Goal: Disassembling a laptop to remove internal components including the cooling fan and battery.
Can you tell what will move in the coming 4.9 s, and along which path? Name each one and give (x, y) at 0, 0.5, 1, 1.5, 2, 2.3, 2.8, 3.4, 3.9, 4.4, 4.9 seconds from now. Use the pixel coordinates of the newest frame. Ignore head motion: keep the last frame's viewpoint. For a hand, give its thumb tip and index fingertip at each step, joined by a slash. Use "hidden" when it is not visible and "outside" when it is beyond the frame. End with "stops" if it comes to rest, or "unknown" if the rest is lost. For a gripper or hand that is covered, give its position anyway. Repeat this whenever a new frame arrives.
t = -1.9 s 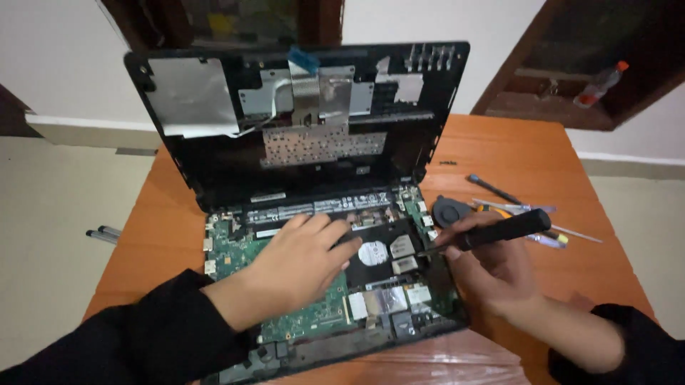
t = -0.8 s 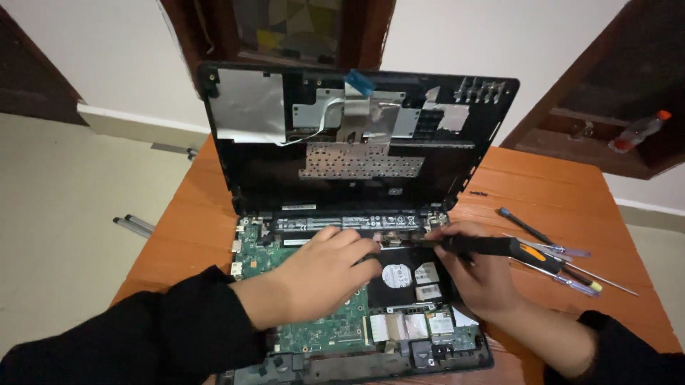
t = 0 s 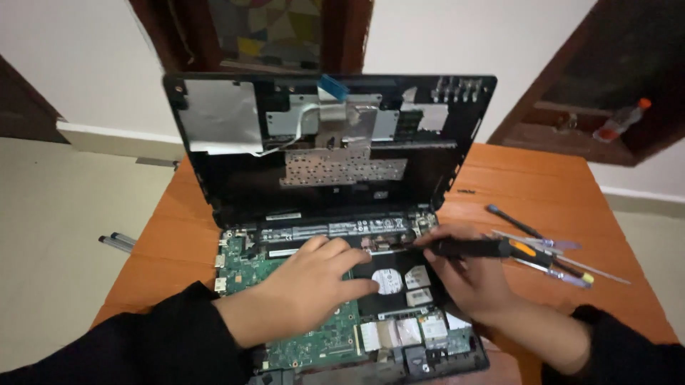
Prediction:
black-handled screwdriver: (458, 248) (447, 194) (462, 198) (413, 211) (399, 217) (388, 221) (371, 219) (377, 215) (379, 214) (372, 217) (384, 216)
left hand: (328, 290)/(374, 288) (333, 315)/(374, 298) (353, 323)/(370, 314) (353, 315)/(369, 309) stops
right hand: (431, 249)/(427, 240) (425, 214)/(426, 197) (440, 209)/(436, 196) (407, 230)/(417, 190) (394, 231)/(399, 192) (386, 228)/(378, 199) (387, 215)/(360, 199) (386, 217)/(394, 200) (399, 203)/(379, 194) (414, 197)/(408, 212) (398, 209)/(380, 211)

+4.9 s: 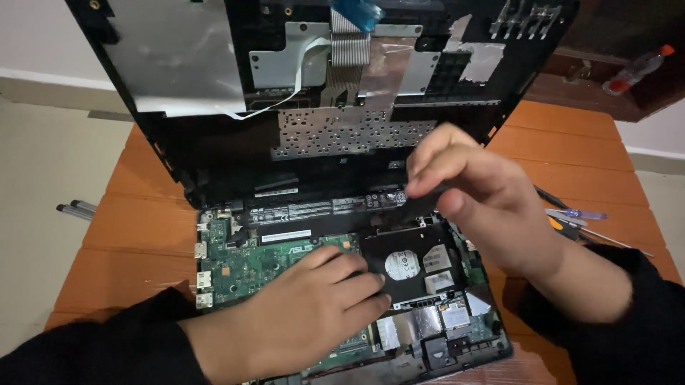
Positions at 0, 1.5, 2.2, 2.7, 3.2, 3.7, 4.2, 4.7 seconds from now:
black-handled screwdriver: (420, 205) (410, 195) (435, 186) (504, 158) (505, 153) (508, 153) (509, 173) (521, 173)
left hand: (366, 310)/(385, 300) (365, 309)/(385, 299) (360, 315)/(385, 301) (375, 345)/(388, 302) (375, 344)/(388, 302) (376, 347)/(391, 300) (372, 343)/(390, 301) (370, 331)/(387, 302)
right hand: (442, 199)/(412, 198) (432, 200)/(429, 171) (429, 204)/(450, 157) (504, 159)/(502, 122) (501, 155)/(503, 122) (527, 143)/(507, 120) (515, 167)/(510, 156) (573, 155)/(537, 110)

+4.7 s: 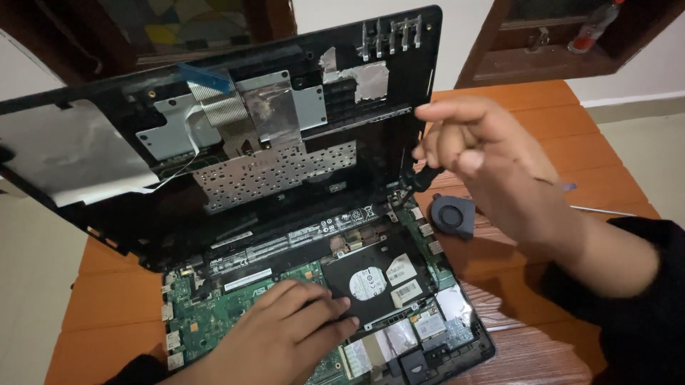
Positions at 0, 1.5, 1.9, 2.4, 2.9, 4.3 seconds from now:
black-handled screwdriver: (424, 178) (409, 167) (410, 166) (406, 164) (411, 174) (393, 326)
left hand: (343, 356)/(355, 323) (340, 351)/(355, 321) (337, 351)/(355, 322) (332, 345)/(356, 322) (331, 343)/(356, 323) (285, 297)/(304, 290)
right hand: (462, 151)/(423, 114) (409, 166)/(414, 145) (410, 161)/(413, 140) (412, 166)/(408, 135) (409, 179)/(405, 150) (408, 366)/(363, 367)

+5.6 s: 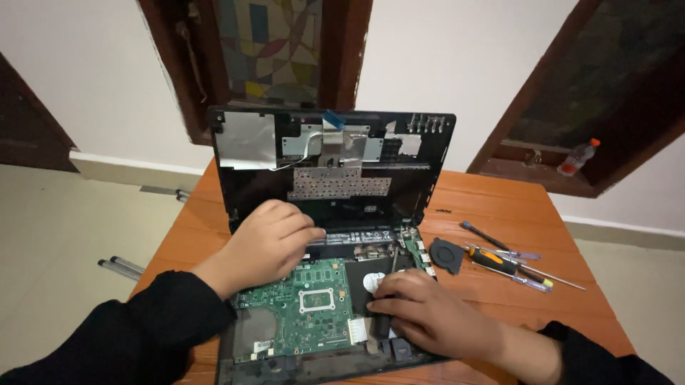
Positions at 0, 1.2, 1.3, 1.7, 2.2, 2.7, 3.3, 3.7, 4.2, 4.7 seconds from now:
left hand: (304, 239)/(321, 232) outside (291, 70)/(288, 49) (332, 130)/(334, 112) (324, 101)/(323, 104) (324, 93)/(320, 95) (322, 109)/(326, 106) (336, 125)/(323, 114) (338, 114)/(322, 113) unknown

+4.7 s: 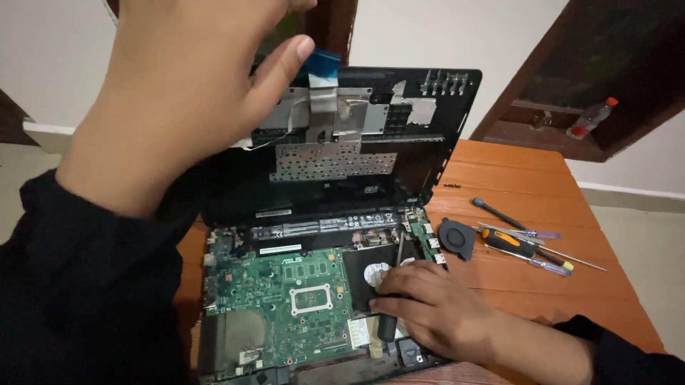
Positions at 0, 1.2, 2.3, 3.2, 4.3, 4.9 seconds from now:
black-handled screwdriver: (392, 297) (429, 229) (416, 242) (413, 245) (416, 238) (413, 245)
right hand: (401, 314)/(373, 305) (427, 243)/(440, 210) (403, 255)/(420, 213) (396, 256)/(409, 227) (398, 250)/(401, 244) (401, 258)/(403, 242)

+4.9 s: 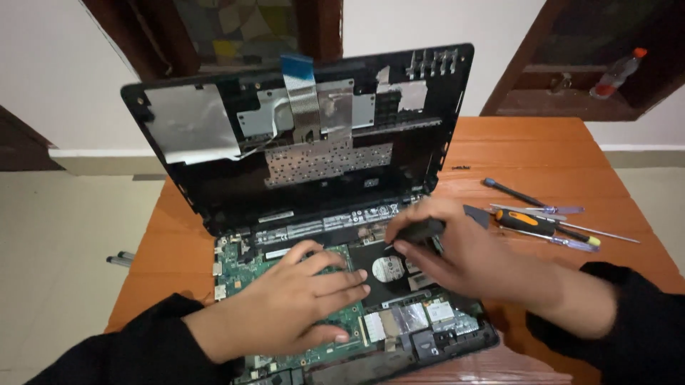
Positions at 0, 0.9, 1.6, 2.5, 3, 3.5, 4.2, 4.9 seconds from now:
black-handled screwdriver: (415, 233) (369, 223) (382, 213) (383, 215) (373, 221) (385, 229) (379, 219) (372, 230)
left hand: (350, 339)/(368, 292) (336, 308)/(324, 294) stops
right hand: (404, 247)/(404, 232) (359, 240)/(360, 199) (370, 230)/(373, 193) (371, 233)/(374, 192) (394, 211)/(361, 193) (374, 249)/(400, 224) (380, 230)/(369, 211) (367, 240)/(365, 209)

